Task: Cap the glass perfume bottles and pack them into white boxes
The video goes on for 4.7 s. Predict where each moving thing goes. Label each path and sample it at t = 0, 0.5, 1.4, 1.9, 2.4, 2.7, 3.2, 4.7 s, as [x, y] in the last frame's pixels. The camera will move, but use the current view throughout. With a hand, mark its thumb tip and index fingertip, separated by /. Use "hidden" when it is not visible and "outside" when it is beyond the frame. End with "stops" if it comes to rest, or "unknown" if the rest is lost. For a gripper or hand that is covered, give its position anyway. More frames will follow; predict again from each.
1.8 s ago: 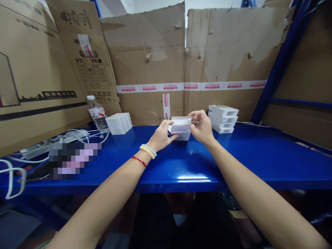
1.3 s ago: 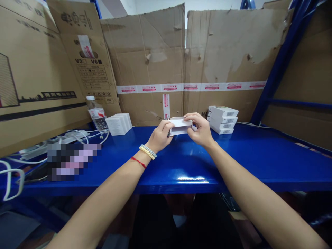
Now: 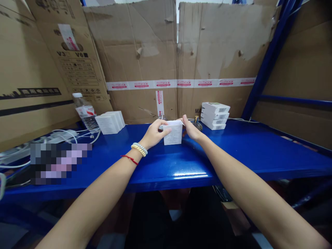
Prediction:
white perfume box with printed text: [173, 133] [172, 132] [170, 133] [167, 143] [168, 140] [169, 138] [171, 137] [170, 136]
round glass perfume bottle with gold cap: [199, 124] [195, 127] [191, 129] [178, 124] [176, 125] hidden hidden hidden
left hand: [169, 128]/[168, 126] [169, 133]/[168, 125] [171, 135]/[166, 123] [171, 135]/[171, 128] [170, 129]/[167, 127] [169, 127]/[166, 123] [166, 131]/[160, 119] [165, 126]/[165, 120]
right hand: [182, 114]/[174, 125] [193, 124]/[199, 119] [189, 126]/[192, 126] [178, 120]/[183, 113] [172, 126]/[176, 123] [171, 135]/[168, 129] [182, 117]/[183, 119] [175, 124]/[175, 119]

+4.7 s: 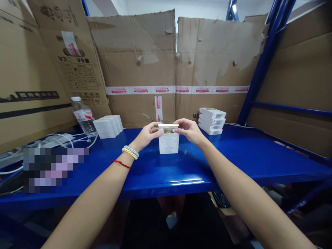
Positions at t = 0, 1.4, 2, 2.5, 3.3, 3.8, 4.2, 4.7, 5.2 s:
white perfume box with printed text: [169, 141] [168, 142] [168, 142] [168, 142] [169, 143] [169, 143] [168, 142] [168, 141] [159, 142]
left hand: [164, 131]/[163, 126] [162, 132]/[166, 128] [164, 131]/[166, 128] [164, 133]/[166, 129] [165, 137]/[168, 132] [165, 138]/[167, 133] [166, 146]/[166, 123] [164, 153]/[169, 143] [154, 151]/[160, 140]
right hand: [174, 130]/[174, 124] [173, 129]/[172, 128] [173, 131]/[172, 129] [173, 131]/[172, 130] [174, 134]/[173, 131] [174, 139]/[173, 133] [175, 138]/[173, 133] [176, 138]/[174, 132] [173, 143]/[167, 133]

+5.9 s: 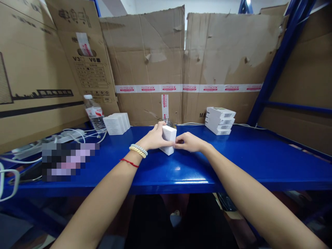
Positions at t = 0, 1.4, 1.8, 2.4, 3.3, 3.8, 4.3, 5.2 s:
white perfume box with printed text: [168, 140] [110, 126] [110, 126] [109, 124] [110, 127] stops
white perfume box with green flower picture: [221, 112] [221, 112] [221, 112] [221, 112] [226, 107] [226, 113] [226, 106] [194, 130]
left hand: [173, 144]/[167, 125] [125, 132]/[104, 131] [123, 130]/[106, 127] [126, 126]/[109, 121] [152, 134]/[147, 127] [152, 135]/[147, 127] [152, 134]/[148, 126] [158, 141]/[157, 137]
right hand: [174, 146]/[176, 148] [176, 150]/[175, 147] [176, 150]/[176, 147] [180, 142]/[179, 140] [218, 119]/[226, 116] [220, 115]/[240, 113] [221, 111]/[235, 106] [193, 138]/[202, 129]

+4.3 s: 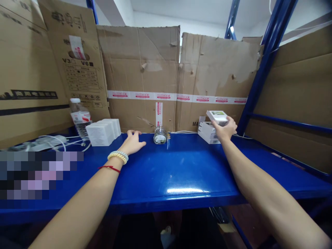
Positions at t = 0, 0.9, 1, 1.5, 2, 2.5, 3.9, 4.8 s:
white perfume box with green flower picture: [217, 117] [187, 139] stops
left hand: [145, 142]/[140, 133] [151, 150]/[150, 146] stops
right hand: [213, 121]/[225, 117] [186, 147]/[195, 138] [187, 148]/[196, 139] [186, 147]/[195, 138] stops

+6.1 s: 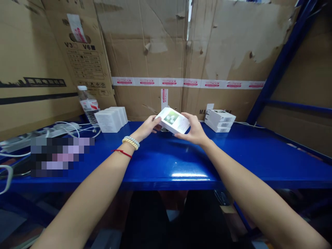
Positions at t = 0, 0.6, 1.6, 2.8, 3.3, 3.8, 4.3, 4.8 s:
white perfume box with green flower picture: [173, 121] [166, 121] [167, 122] [166, 123] [168, 121] [169, 123] [169, 130] [170, 132]
left hand: [161, 116]/[161, 118] [159, 119]/[157, 119] [159, 122]/[159, 119] [158, 119]/[157, 118] [159, 119]/[160, 117] [161, 121]/[163, 120] [162, 124]/[161, 124] [162, 124]/[161, 125]
right hand: [175, 135]/[180, 113] [175, 132]/[181, 111] [183, 126]/[182, 116] [180, 134]/[179, 124] [181, 130]/[180, 119] [182, 130]/[179, 120] [177, 142]/[172, 123] [176, 144]/[171, 128]

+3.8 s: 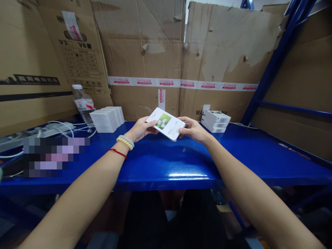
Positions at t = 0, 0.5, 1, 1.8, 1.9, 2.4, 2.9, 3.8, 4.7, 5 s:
white perfume box with green flower picture: [166, 124] [166, 131] [167, 133] [133, 114] [129, 114] [133, 120] stops
left hand: [159, 122]/[160, 120] [159, 124]/[158, 124] [159, 125]/[159, 126] [131, 110]/[119, 104] [129, 111]/[117, 106] [136, 128]/[129, 125] [137, 120]/[117, 109] [155, 138]/[152, 134] stops
right hand: [179, 131]/[176, 120] [174, 142]/[170, 124] [173, 145]/[168, 129] [173, 136]/[174, 119] [174, 136]/[174, 120] [174, 141]/[173, 127] [175, 142]/[173, 133] [175, 143]/[173, 134] stops

